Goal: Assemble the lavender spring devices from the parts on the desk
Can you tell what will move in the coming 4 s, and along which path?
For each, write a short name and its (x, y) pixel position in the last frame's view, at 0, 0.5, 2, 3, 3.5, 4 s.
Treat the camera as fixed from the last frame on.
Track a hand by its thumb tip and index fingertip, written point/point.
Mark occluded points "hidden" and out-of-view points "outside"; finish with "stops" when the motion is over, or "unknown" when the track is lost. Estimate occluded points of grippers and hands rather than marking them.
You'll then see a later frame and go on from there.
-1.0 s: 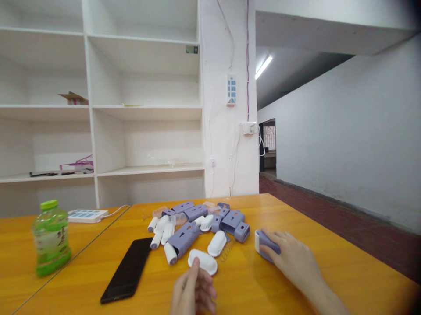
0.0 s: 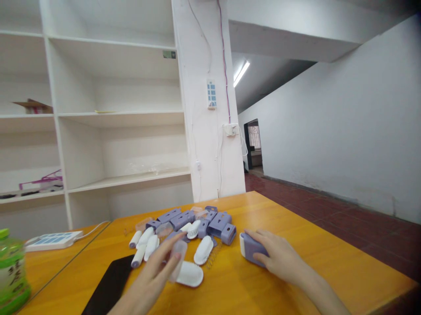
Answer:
lavender body with white roller end: (254, 249) (246, 258) (221, 287) (248, 261) stops
translucent plastic cap: (176, 261) (196, 282) (204, 283) (248, 237) stops
metal coil spring: (213, 256) (213, 256) (213, 256) (213, 256) (236, 248) (265, 237)
white oval plastic piece: (189, 274) (189, 274) (189, 274) (189, 274) (189, 274) (181, 266)
left hand: (178, 249)/(181, 233) (192, 282)/(184, 278) unknown
right hand: (258, 255)/(246, 231) (250, 265)/(235, 238) (217, 299)/(211, 256) (248, 237)/(247, 233) (208, 265)/(197, 261) (265, 213)/(263, 207)

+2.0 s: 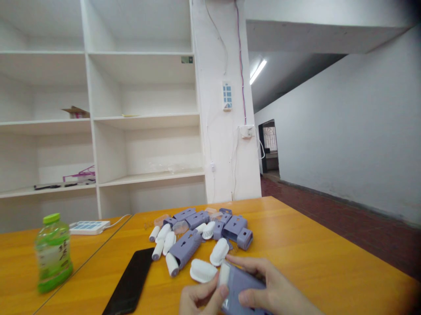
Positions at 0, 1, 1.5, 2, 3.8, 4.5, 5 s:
lavender body with white roller end: (242, 290) (270, 269) stops
translucent plastic cap: (224, 284) (269, 244) stops
metal coil spring: (230, 258) (230, 258) (255, 252) (289, 246) (238, 287) (235, 297) (235, 298)
white oval plastic piece: (203, 271) (203, 271) (203, 271) (199, 264) (195, 261) stops
white oval plastic piece: (219, 252) (219, 252) (215, 247) (216, 246) (210, 239) stops
right hand: (240, 302)/(230, 258) (270, 244)/(268, 240) (226, 267)/(215, 262) (291, 221)/(288, 214) (230, 291)/(222, 273) (226, 306)/(220, 296) (222, 293)/(223, 301)

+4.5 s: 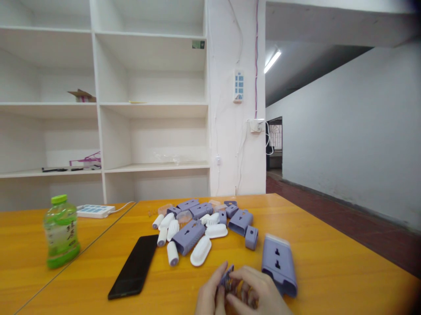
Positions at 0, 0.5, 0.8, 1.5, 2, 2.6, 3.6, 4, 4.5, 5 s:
metal coil spring: (241, 289) (241, 289) (244, 296) (251, 313) (260, 309) (262, 309) (249, 309) (262, 309) (264, 308) (260, 311)
small flat lavender plate: (226, 277) (228, 276) (230, 276) (230, 285) (229, 284) (231, 287) (226, 285) stops
left hand: (220, 286)/(225, 267) (227, 285)/(228, 267) (234, 288)/(232, 269) (234, 289)/(237, 270) (232, 283)/(231, 272) (234, 298)/(232, 274) (232, 290)/(229, 269) (235, 296)/(232, 272) (235, 289)/(233, 269) (233, 288)/(231, 270)
right hand: (234, 298)/(227, 287) (230, 284)/(231, 293) (230, 278)/(232, 291) (229, 268)/(237, 291) (247, 297)/(233, 273) (239, 294)/(233, 292) (236, 298)/(223, 283) (233, 294)/(224, 283) (235, 291)/(230, 286) (235, 290)/(232, 290)

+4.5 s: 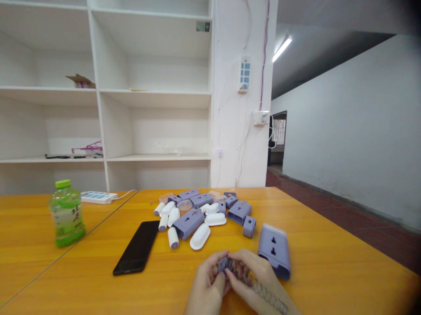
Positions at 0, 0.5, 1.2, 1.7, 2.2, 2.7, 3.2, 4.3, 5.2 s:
metal coil spring: (259, 288) (255, 291) (253, 293) (254, 295) (250, 292) (249, 281) (257, 280) (249, 298) (254, 291)
small flat lavender plate: (224, 264) (223, 265) (224, 267) (222, 266) (216, 269) (217, 267) (221, 264) (220, 268) (222, 263)
left hand: (233, 270)/(231, 253) (231, 270)/(229, 254) (232, 276)/(229, 255) (232, 268)/(231, 255) (223, 275)/(229, 263) (228, 270)/(226, 257) (229, 264)/(228, 253) (224, 269)/(222, 262) (220, 260)/(220, 248)
right hand: (232, 273)/(227, 268) (231, 271)/(229, 271) (233, 268)/(228, 267) (232, 271)/(226, 267) (231, 280)/(222, 271) (230, 277)/(221, 264) (228, 272)/(223, 265) (234, 279)/(224, 265) (233, 273)/(226, 256)

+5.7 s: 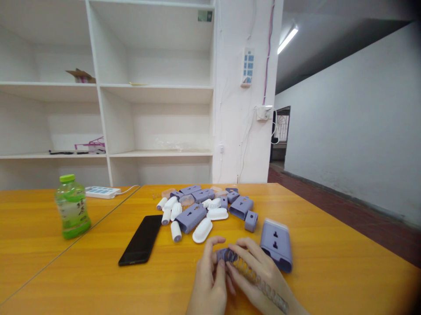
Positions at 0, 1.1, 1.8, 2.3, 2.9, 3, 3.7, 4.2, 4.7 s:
metal coil spring: (259, 282) (227, 247) (225, 248) (229, 247) (225, 248) (221, 250) (218, 248) (218, 249) (219, 252)
small flat lavender plate: (225, 255) (233, 273) (234, 276) (232, 272) (210, 270) (202, 264) (197, 258) stops
short lavender oval housing: (251, 220) (251, 220) (251, 220) (252, 220) (249, 220) (249, 222) (241, 238) (242, 240) (243, 244)
right hand: (235, 266)/(228, 250) (236, 253)/(233, 248) (237, 250)/(232, 253) (250, 226)/(247, 220) (252, 231)/(246, 212) (251, 232)/(245, 210) (254, 256)/(238, 223) (257, 259)/(239, 224) (258, 264)/(239, 227)

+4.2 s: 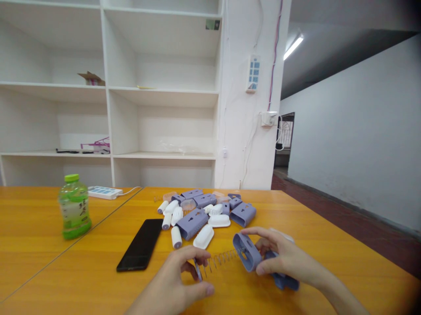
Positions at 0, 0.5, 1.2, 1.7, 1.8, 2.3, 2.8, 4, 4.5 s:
small flat lavender plate: (198, 270) (199, 272) (191, 279) (182, 278) (178, 280) (173, 290) (170, 297) (174, 295) (176, 297)
short lavender oval housing: (247, 251) (248, 256) (247, 267) (231, 281) (232, 279) (231, 279) (230, 280) (232, 283) (234, 286)
left hand: (207, 288)/(207, 257) (210, 288)/(207, 258) (206, 275)/(214, 266) (221, 285)/(224, 289) (220, 283)/(224, 288) (215, 282)/(221, 280) (222, 283)/(226, 282) (223, 286)/(227, 288) (223, 287)/(229, 288)
right hand: (263, 274)/(243, 233) (264, 279)/(243, 237) (256, 291)/(241, 248) (241, 310)/(229, 255) (241, 310)/(229, 254) (241, 304)/(230, 253) (241, 305)/(230, 252) outside/(232, 250) outside/(232, 254)

